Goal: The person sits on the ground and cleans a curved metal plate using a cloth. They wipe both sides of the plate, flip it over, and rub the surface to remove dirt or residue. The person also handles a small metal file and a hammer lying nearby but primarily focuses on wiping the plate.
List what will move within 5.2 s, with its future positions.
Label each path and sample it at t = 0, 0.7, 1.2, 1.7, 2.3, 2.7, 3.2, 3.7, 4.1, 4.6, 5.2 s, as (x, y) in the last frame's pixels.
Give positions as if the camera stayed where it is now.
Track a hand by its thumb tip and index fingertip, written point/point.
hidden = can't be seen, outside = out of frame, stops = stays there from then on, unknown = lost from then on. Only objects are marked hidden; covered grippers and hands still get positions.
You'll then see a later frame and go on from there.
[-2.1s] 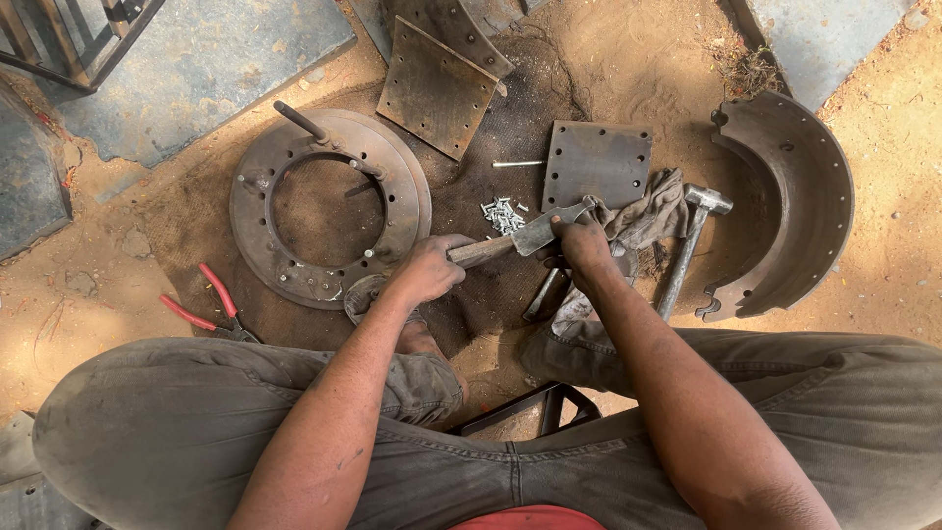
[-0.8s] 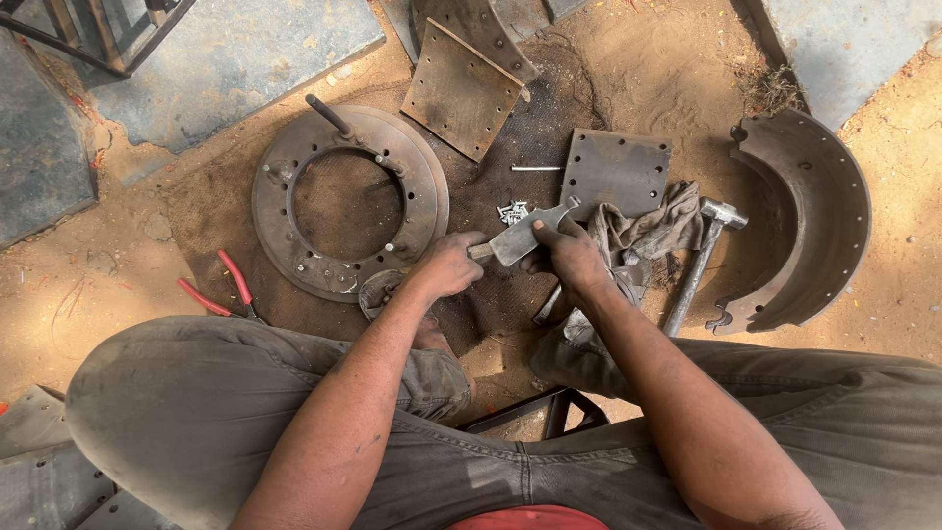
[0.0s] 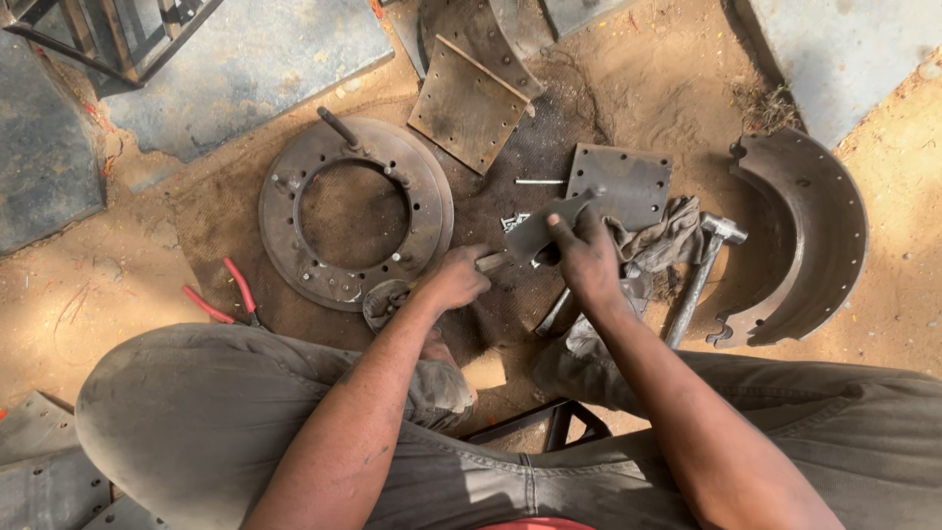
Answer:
small flat metal file: (539, 231) (588, 212) (587, 237) (575, 238) (549, 238) (525, 242) (514, 242) (511, 240) (532, 231) (546, 226) (541, 228)
left hand: (486, 281)/(490, 247) (486, 288)/(496, 261) (485, 281)/(493, 253) (484, 284)/(496, 255) (485, 286)/(496, 254) (488, 284)/(487, 261) (488, 284)/(480, 262) (483, 280)/(474, 264) (476, 282)/(485, 254) stops
right hand: (555, 214)/(553, 213) (603, 199)/(599, 186) (591, 209)/(580, 211) (592, 229)/(588, 230) (570, 228)/(564, 230) (545, 230)/(536, 231) (533, 230)/(522, 229) (532, 229)/(526, 226) (546, 222)/(546, 224) (557, 219)/(561, 216) (547, 228)/(552, 224)

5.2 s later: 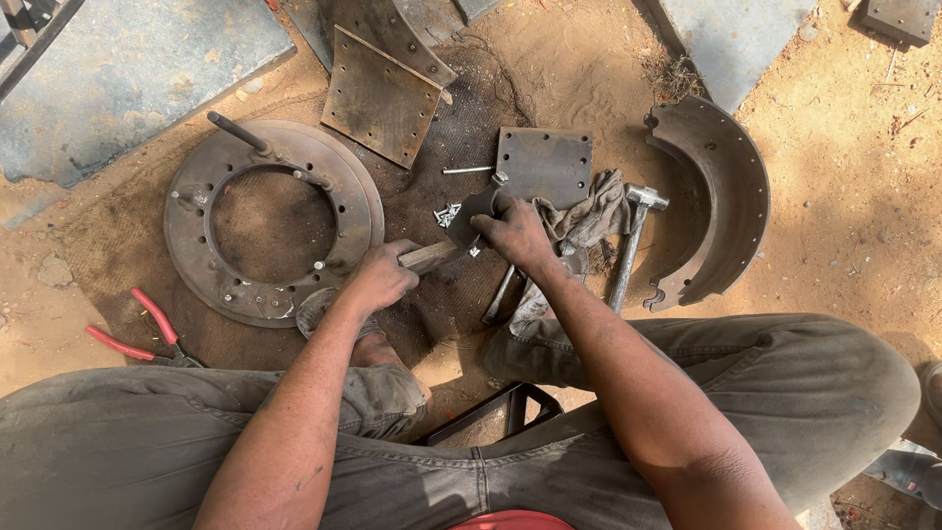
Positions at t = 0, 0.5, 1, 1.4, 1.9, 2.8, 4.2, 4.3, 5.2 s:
curved metal plate with holes: (427, 256) (407, 256) (422, 254) (438, 250) (434, 251) (444, 254) (429, 240) stops
small flat metal file: (471, 219) (425, 249) (452, 220) (462, 244) (473, 271) stops
dirty grey cloth: (581, 221) (581, 221) (581, 221) (581, 221) (563, 233) (520, 268) (539, 236) (530, 241) (548, 239)
left hand: (413, 280)/(419, 250) (411, 272)/(416, 251) (413, 276)/(415, 250) (414, 275)/(419, 243) (411, 278)/(414, 250) (420, 276)/(427, 253) (417, 264)/(402, 234) (416, 264)/(398, 233) (420, 254)/(410, 229)
right hand: (476, 219)/(481, 214) (429, 263)/(426, 238) (457, 232)/(461, 230) (503, 261)/(506, 263) (513, 283)/(524, 253) (473, 254)/(474, 228) (582, 233)/(576, 220) (568, 236)/(562, 215) (573, 268)/(561, 249)

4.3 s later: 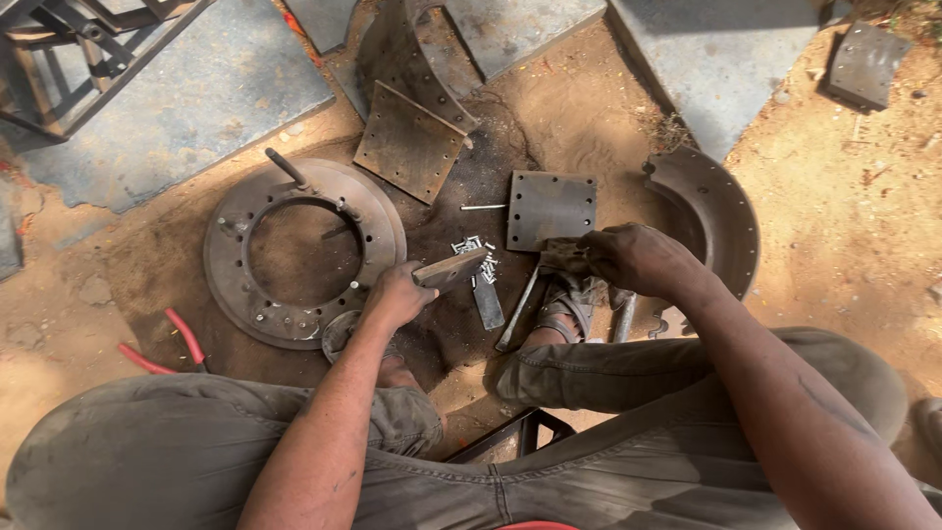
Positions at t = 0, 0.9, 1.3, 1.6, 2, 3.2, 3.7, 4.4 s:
right hand: (585, 265)/(578, 245) (588, 297)/(575, 279) (588, 302)/(575, 284) (587, 304)/(573, 283) (592, 300)/(580, 288) (586, 295)/(571, 279) stops

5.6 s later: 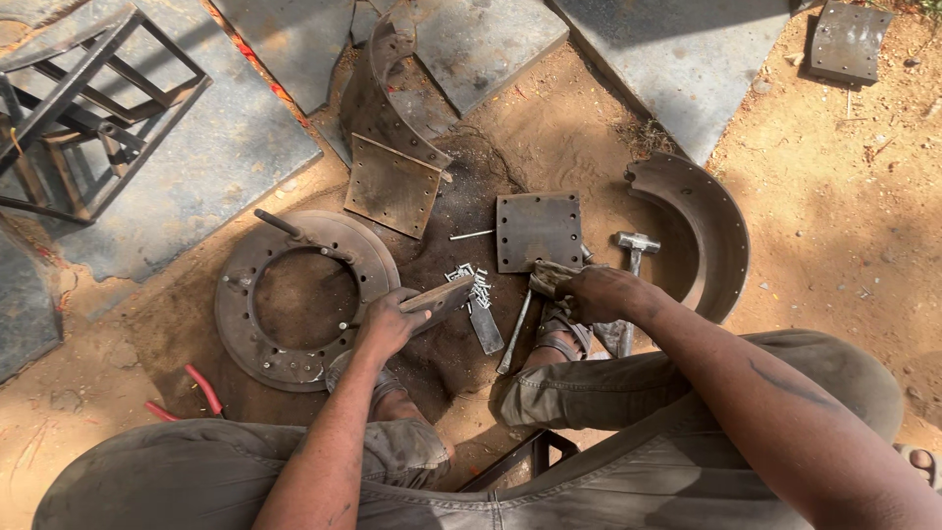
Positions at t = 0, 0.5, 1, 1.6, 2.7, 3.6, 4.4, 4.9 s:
curved metal plate with holes: (437, 300) (434, 300) (432, 301) (466, 323) (476, 355) (444, 361) (372, 374) (378, 374)
dirty grey cloth: (553, 280) (549, 279) (511, 278) (515, 263) stops
left hand: (428, 314)/(417, 294) (425, 314)/(415, 294) (406, 283)/(407, 280) (358, 303)/(390, 290) (416, 315)/(421, 312) (417, 317)/(449, 326) unknown
right hand: (573, 317)/(556, 299) (570, 313)/(551, 300) (536, 291)/(527, 255) (527, 310)/(521, 300) (514, 309)/(516, 350) (477, 419)/(456, 351) (464, 420)/(443, 329) (463, 412)/(439, 327)

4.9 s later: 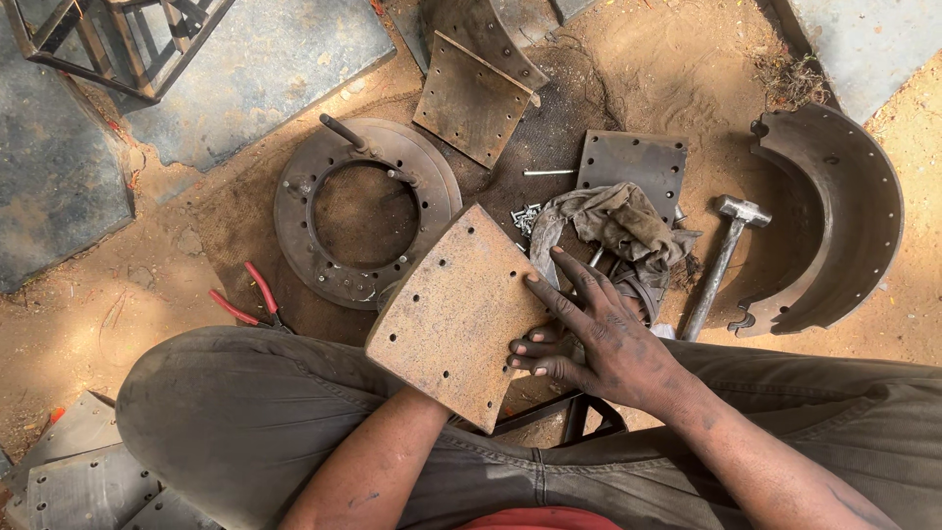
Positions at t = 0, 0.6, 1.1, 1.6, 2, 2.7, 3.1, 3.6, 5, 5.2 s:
curved metal plate with holes: (456, 317) (466, 316) (443, 304) (464, 312) (477, 317) (492, 330) (497, 322) (502, 318) (465, 312) (457, 305)
right hand: (537, 371)/(528, 281) (538, 364)/(523, 276) (541, 363)/(528, 285) (538, 363)/(529, 277) (541, 359)/(532, 271) (532, 359)/(535, 265) (526, 365)/(515, 280) (520, 384)/(501, 293) (537, 381)/(539, 267) (530, 389)/(545, 266)

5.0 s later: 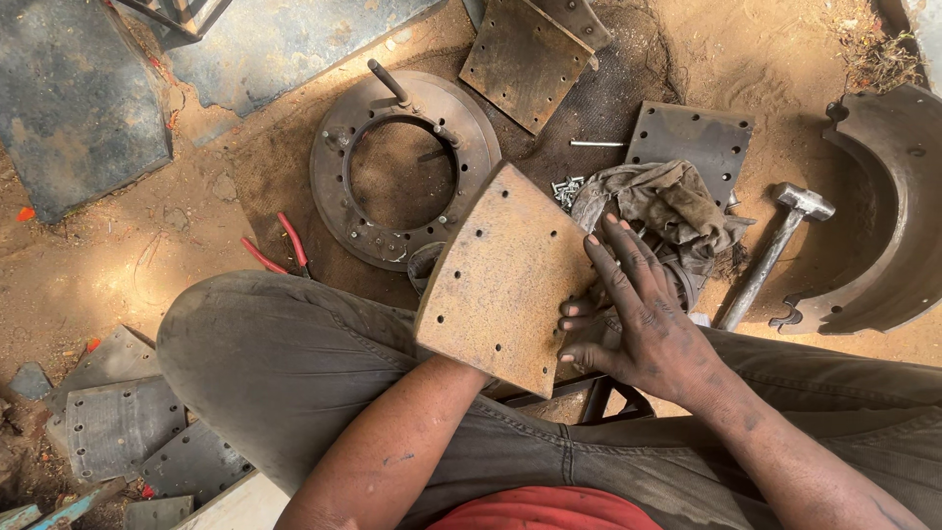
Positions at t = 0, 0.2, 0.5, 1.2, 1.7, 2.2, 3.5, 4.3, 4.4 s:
curved metal plate with holes: (503, 280) (497, 272) (491, 266) (512, 294) (544, 283) (570, 273) (571, 264) stops
right hand: (570, 356)/(587, 240) (563, 363)/(594, 239) (562, 368)/(584, 248) (555, 362)/(578, 246) (602, 339)/(567, 275) (586, 310)/(616, 272) (616, 270)/(636, 251) stops

